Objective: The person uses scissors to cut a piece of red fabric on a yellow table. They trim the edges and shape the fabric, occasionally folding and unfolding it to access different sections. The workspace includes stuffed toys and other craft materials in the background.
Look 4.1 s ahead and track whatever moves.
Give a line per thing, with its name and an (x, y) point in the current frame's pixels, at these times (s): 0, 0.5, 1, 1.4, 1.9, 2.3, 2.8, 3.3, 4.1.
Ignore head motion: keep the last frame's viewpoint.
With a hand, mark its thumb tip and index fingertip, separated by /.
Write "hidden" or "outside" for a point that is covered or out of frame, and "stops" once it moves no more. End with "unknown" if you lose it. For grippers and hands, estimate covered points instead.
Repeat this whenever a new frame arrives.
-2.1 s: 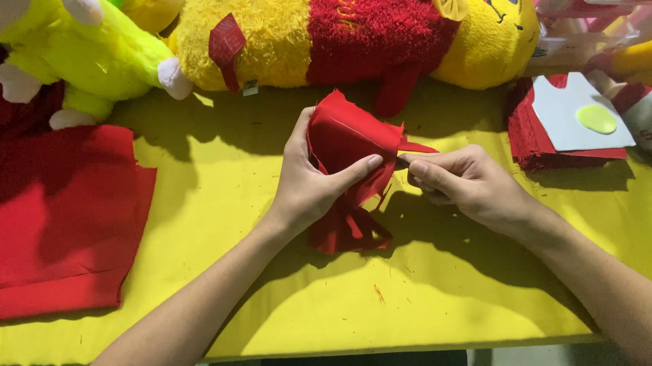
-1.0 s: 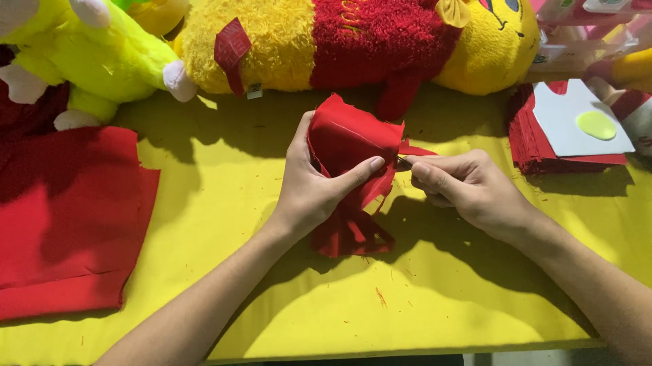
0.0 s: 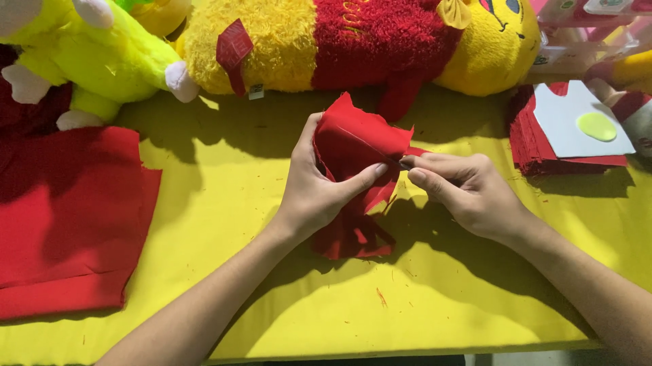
red fabric piece with chalk marks: (359, 165) (360, 164) (363, 165) (360, 167) (366, 166) (366, 165) (373, 168) (374, 169) (378, 170)
left hand: (385, 168)/(351, 128) (386, 167)/(351, 128) (386, 169)/(351, 124) (384, 170)/(349, 127) (388, 172)/(351, 123) (391, 172)/(353, 126) (391, 176)/(362, 126) (394, 175)/(362, 124) (396, 182)/(365, 125)
right hand: (414, 177)/(418, 198) (414, 177)/(420, 196) (415, 171)/(437, 197) (412, 170)/(442, 200) (409, 170)/(439, 202) (409, 169)/(442, 199) (408, 171)/(427, 198) (405, 169)/(440, 198) (406, 175)/(394, 163)

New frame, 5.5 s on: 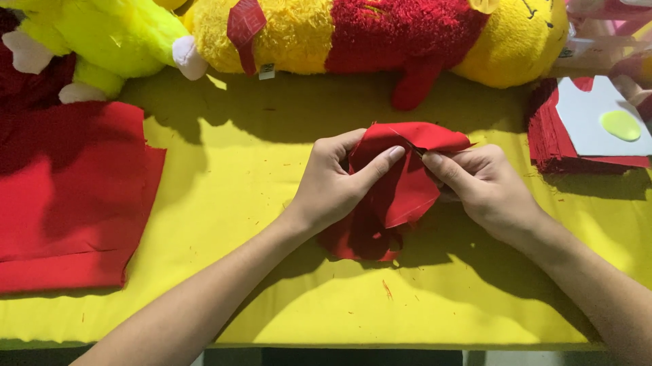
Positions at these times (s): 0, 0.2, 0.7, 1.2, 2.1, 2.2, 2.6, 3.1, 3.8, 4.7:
left hand: (398, 153)/(405, 144) (401, 153)/(404, 145) (402, 152)/(405, 153) (395, 148)/(396, 127) (402, 155)/(401, 124) (402, 155)/(401, 122) (392, 144)/(386, 129) (399, 151)/(395, 104) (400, 157)/(398, 112) (397, 149)/(391, 124)
right hand: (428, 159)/(446, 194) (430, 161)/(410, 182) (427, 159)/(413, 185) (428, 160)/(415, 186) (426, 163)/(421, 191) (426, 162)/(423, 191) (432, 157)/(422, 185) (430, 162)/(412, 191) (431, 160)/(421, 191) (429, 157)/(419, 187)

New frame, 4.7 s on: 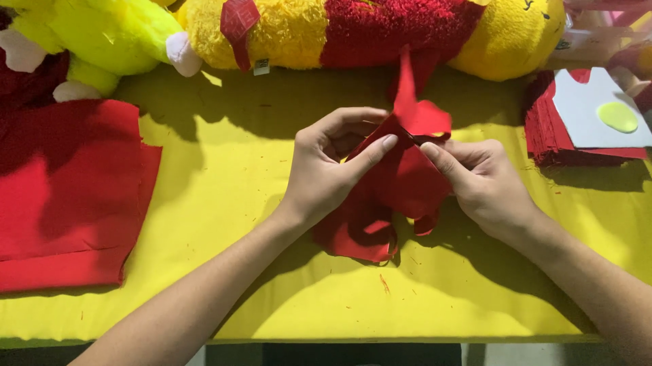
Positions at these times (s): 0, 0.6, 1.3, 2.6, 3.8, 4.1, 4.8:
red fabric piece with chalk marks: (392, 177) (390, 181) (392, 185) (378, 168) (402, 174) stops
small black thread snips: (418, 142) (417, 146) (417, 147) (415, 150) (459, 136) (437, 157) (423, 153)
left hand: (392, 142)/(386, 117) (397, 147)/(399, 141) (403, 146)/(406, 141) (361, 107)/(385, 110) (380, 152)/(384, 110) (381, 155)/(390, 111) (388, 172)/(400, 121)
right hand: (426, 150)/(416, 180) (428, 150)/(453, 187) (428, 154)/(407, 154) (423, 160)/(435, 196) (437, 140)/(440, 114) (422, 173)/(421, 143) (423, 160)/(415, 145)

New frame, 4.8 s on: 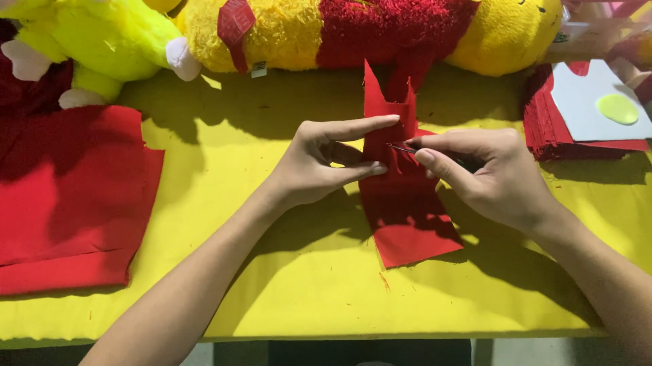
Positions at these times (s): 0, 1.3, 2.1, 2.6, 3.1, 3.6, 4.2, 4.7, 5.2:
red fabric piece with chalk marks: (401, 177) (403, 190) (403, 192) (403, 194) (385, 175) (382, 180) (402, 170) (401, 165) (413, 173)
small black thread snips: (420, 151) (405, 164) (402, 166) (397, 167) (429, 126) (429, 140) hidden hidden hidden
left hand: (385, 171)/(395, 120) (391, 193)/(409, 139) (391, 194)/(411, 140) (391, 197)/(413, 140) (361, 133)/(360, 82) (343, 133)/(359, 110) (333, 97)/(358, 84) (378, 185)/(386, 138) (407, 197)/(410, 170)
right hand: (420, 159)/(412, 144) (408, 167)/(446, 193) (404, 169)/(451, 191) (403, 171)/(399, 202) (425, 140)/(431, 112) (416, 155)/(421, 122) (426, 170)/(413, 160) (438, 141)/(431, 96) (435, 140)/(433, 86)

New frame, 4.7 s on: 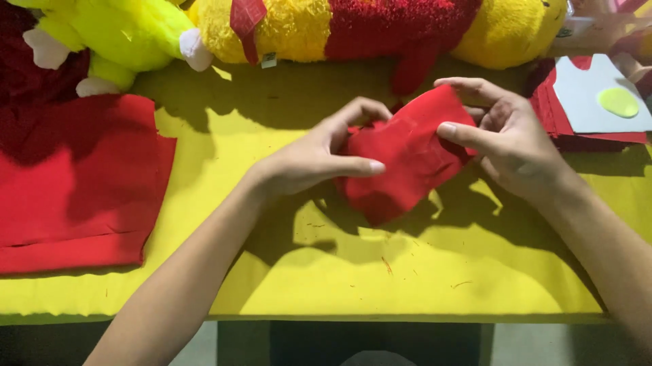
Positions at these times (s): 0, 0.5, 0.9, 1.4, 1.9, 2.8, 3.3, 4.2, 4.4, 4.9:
red fabric piece with chalk marks: (405, 153) (417, 161) (385, 145) (378, 160) (369, 142) (366, 130) (372, 134) stops
small black thread snips: hidden hidden (444, 130) (466, 104) (429, 130) (418, 125) (419, 133) (416, 138) (415, 137) (420, 135)
left hand: (383, 170)/(391, 126) (410, 183)/(414, 158) (372, 132)/(382, 119) (376, 136)/(379, 124) (367, 115)/(362, 101) (384, 135)/(374, 90) stops
right hand: (442, 130)/(435, 87) (438, 128)/(437, 77) (440, 144)/(433, 110) (476, 96)/(469, 106) (396, 140)/(402, 150) (429, 130)/(453, 157) (427, 140)/(444, 166) stops

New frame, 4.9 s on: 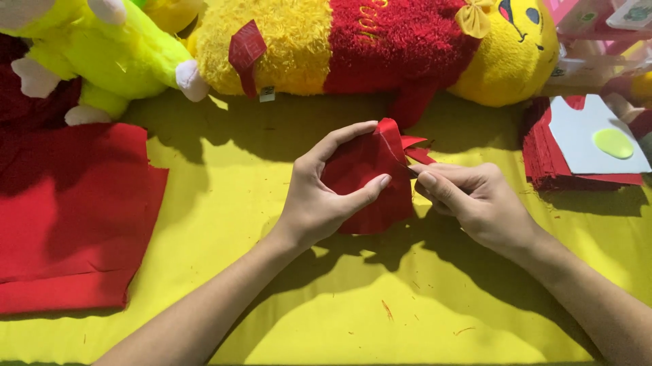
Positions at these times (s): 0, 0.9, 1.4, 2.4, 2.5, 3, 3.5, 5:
left hand: (386, 177)/(375, 127) (389, 176)/(374, 125) (392, 178)/(373, 122) (395, 180)/(372, 121) (396, 180)/(373, 121) (398, 182)/(376, 123) (398, 183)/(378, 123) (406, 192)/(384, 126)
right hand: (422, 177)/(446, 205) (423, 177)/(421, 209) (421, 176)/(393, 178) (420, 173)/(396, 180) (421, 175)/(395, 174) (421, 176)/(393, 170) (420, 172)/(423, 212) (424, 171)/(435, 211)

